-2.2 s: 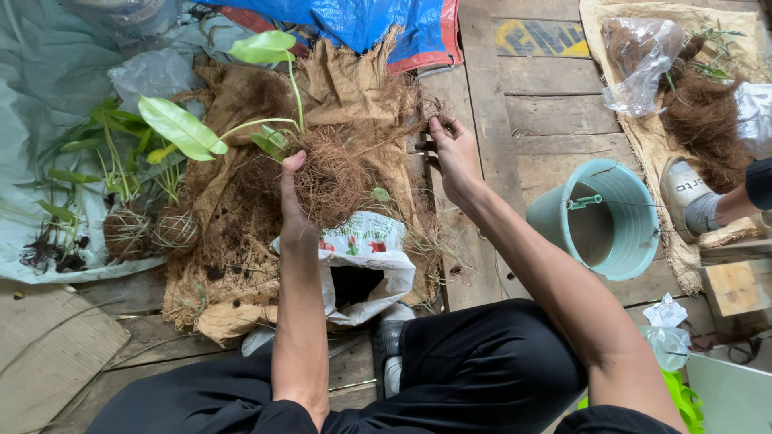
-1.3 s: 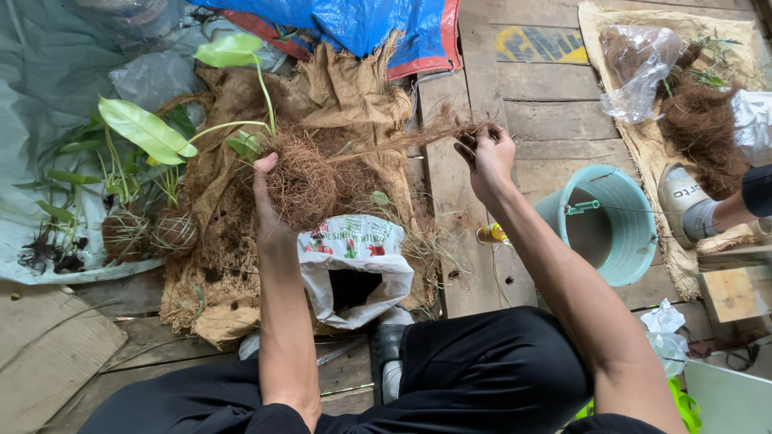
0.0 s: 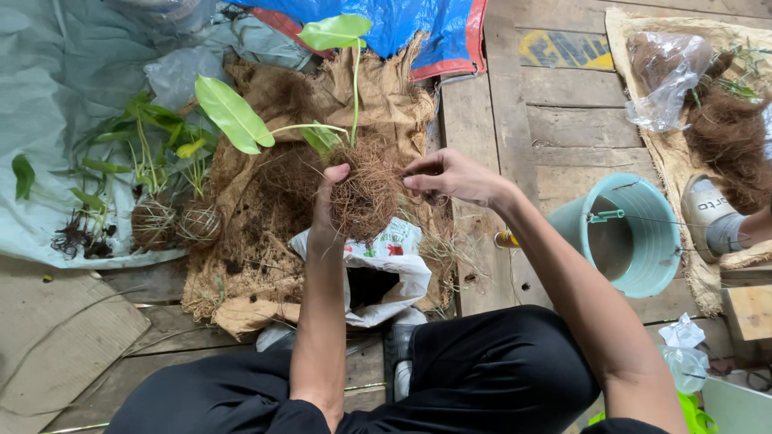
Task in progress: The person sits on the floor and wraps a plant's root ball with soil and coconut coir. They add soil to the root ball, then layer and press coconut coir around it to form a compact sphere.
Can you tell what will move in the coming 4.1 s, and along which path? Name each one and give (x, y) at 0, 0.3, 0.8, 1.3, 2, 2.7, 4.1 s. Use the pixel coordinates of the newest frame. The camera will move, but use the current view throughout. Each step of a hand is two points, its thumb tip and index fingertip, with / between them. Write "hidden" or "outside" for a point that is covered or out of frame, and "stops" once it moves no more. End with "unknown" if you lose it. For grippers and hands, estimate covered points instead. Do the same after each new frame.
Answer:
leafy plant with coir-wrapped root ball: (363, 193) (358, 186) (364, 191) (351, 184) (369, 193) (377, 178) (403, 163)
left hand: (341, 169)/(365, 163) (334, 168)/(350, 158) (347, 170)/(338, 165) (326, 164)/(355, 155) (358, 169)/(355, 160) (377, 162)/(359, 141) (429, 169)/(406, 144)
right hand: (408, 182)/(402, 182) (425, 150)/(420, 151) (420, 148)/(408, 134) (434, 123)/(424, 121) (393, 147)/(384, 135) (395, 150)/(393, 136) (423, 176)/(431, 153)

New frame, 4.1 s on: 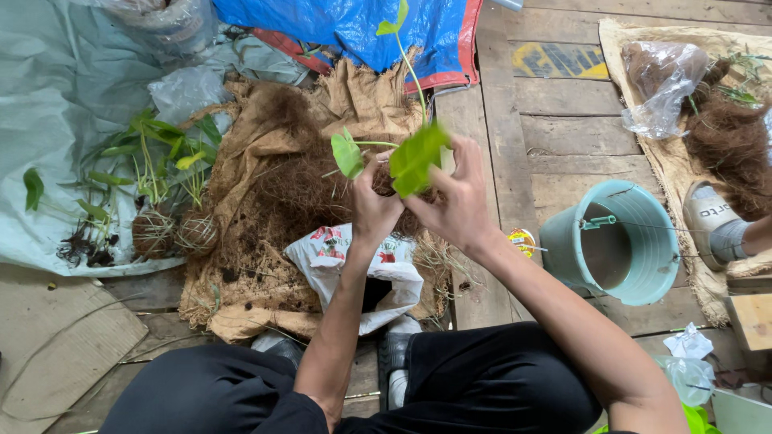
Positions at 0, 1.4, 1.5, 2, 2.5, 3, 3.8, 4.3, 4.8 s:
leafy plant with coir-wrapped root ball: (391, 178) (377, 181) (376, 181) (358, 175) (334, 176) (340, 182) (338, 172) (331, 181) (319, 184)
left hand: (417, 184)/(397, 161) (401, 179)/(383, 155) (400, 178)/(381, 155) (380, 173)/(359, 151) (350, 166)/(329, 157) (338, 169)/(309, 155) (328, 153)/(298, 140) (318, 156)/(280, 153) (307, 163)/(272, 161)
right hand: (408, 190)/(414, 168) (382, 177)/(386, 163) (382, 179)/(387, 165) (399, 187)/(402, 170) (427, 159)/(419, 160) (487, 124)/(488, 117) (375, 151)/(358, 142) (372, 198)/(377, 185) (355, 287)/(342, 269)

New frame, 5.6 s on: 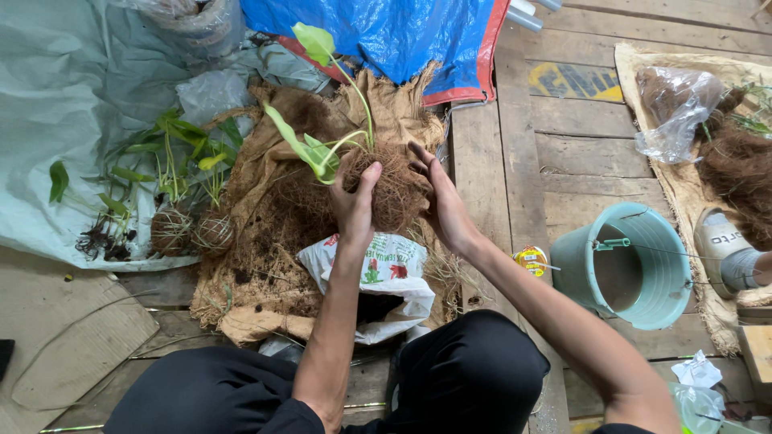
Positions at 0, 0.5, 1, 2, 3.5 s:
leafy plant with coir-wrapped root ball: (384, 186) (381, 175) (385, 131) (396, 153) (392, 158)
left hand: (377, 169)/(351, 152) (353, 174)/(359, 142) (363, 117)/(353, 118) (380, 145)/(368, 129) (383, 161)/(389, 147)
right hand: (436, 163)/(413, 149) (406, 152)/(403, 148) (414, 118)/(433, 85) (406, 154)/(408, 129) (414, 135)/(404, 130)

